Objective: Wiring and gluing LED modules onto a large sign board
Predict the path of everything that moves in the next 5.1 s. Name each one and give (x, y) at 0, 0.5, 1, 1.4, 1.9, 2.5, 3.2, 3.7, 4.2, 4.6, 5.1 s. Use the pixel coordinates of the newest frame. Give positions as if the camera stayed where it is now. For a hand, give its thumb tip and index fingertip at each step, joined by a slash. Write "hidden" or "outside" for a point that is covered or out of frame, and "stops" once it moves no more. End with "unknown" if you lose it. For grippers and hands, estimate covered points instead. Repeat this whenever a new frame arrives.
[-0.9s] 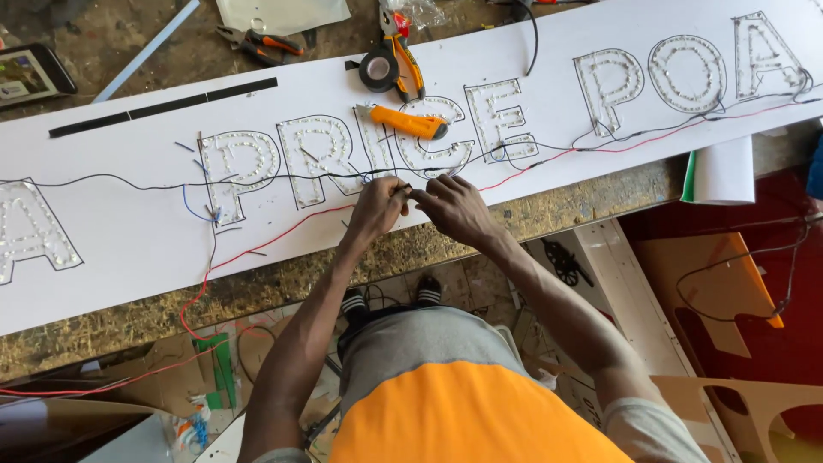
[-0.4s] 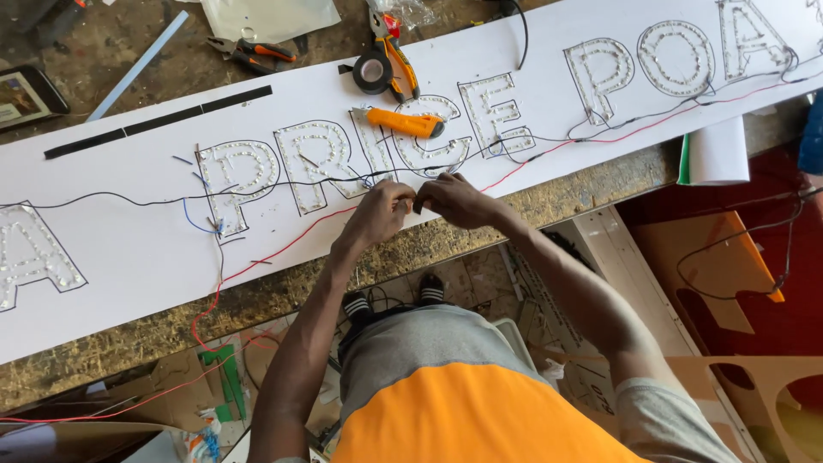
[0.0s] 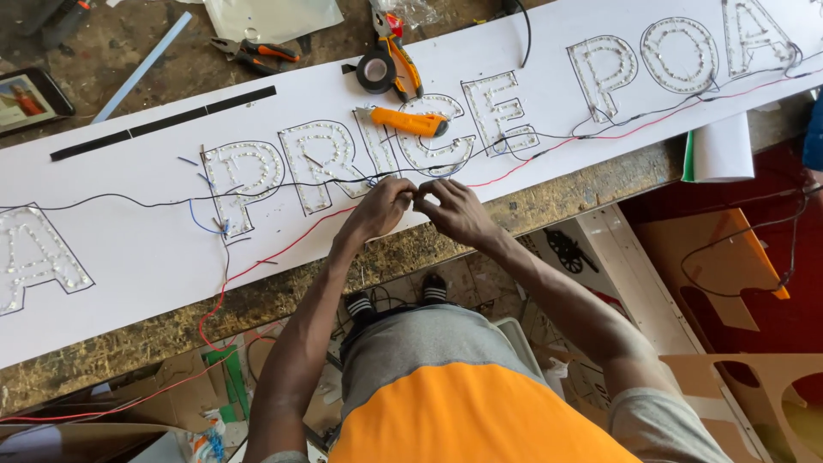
short piece of black electrical tape: (414, 197) (419, 199) (423, 189) (427, 184) (420, 190) (425, 188) (423, 196) (418, 199) hidden hidden hidden
long red wire: (409, 199) (414, 196) (420, 194) (423, 190) (421, 190) (424, 189) (423, 196) (417, 201) (338, 201) stops
left hand: (409, 196)/(418, 202) (408, 194)/(423, 195) (410, 203)/(418, 207) (423, 199)/(427, 193) (417, 197)/(423, 193) (421, 190)/(423, 192) (420, 197)/(418, 207) (420, 204)/(413, 208) (299, 166)/(302, 167) (201, 144)/(186, 129) (195, 127)/(175, 113)
right hand: (420, 202)/(416, 203) (432, 196)/(427, 179) (423, 190)/(424, 187) (425, 185)/(424, 190) (433, 186)/(427, 182) (430, 193)/(424, 189) (429, 197)/(427, 195) (429, 201)/(428, 203) (333, 202)/(328, 203) (218, 144)/(209, 137) (199, 110)/(194, 110)

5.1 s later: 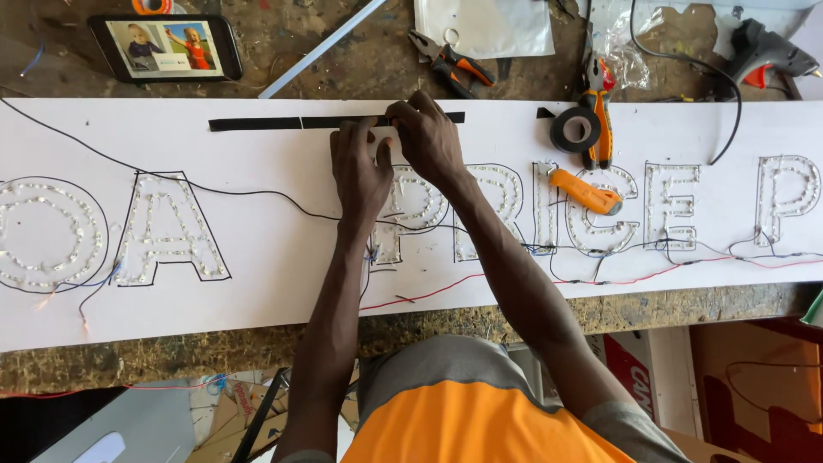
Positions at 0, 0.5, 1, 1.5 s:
strip of black electrical tape: (427, 118) (429, 117) (480, 122) (466, 213)
left hand: (389, 140)/(378, 123) (388, 137)/(380, 125) (387, 142)/(383, 128) (472, 247)/(480, 221)
right hand: (394, 119)/(391, 118) (396, 117)/(395, 118) (480, 123)/(478, 128) (470, 228)/(477, 199)

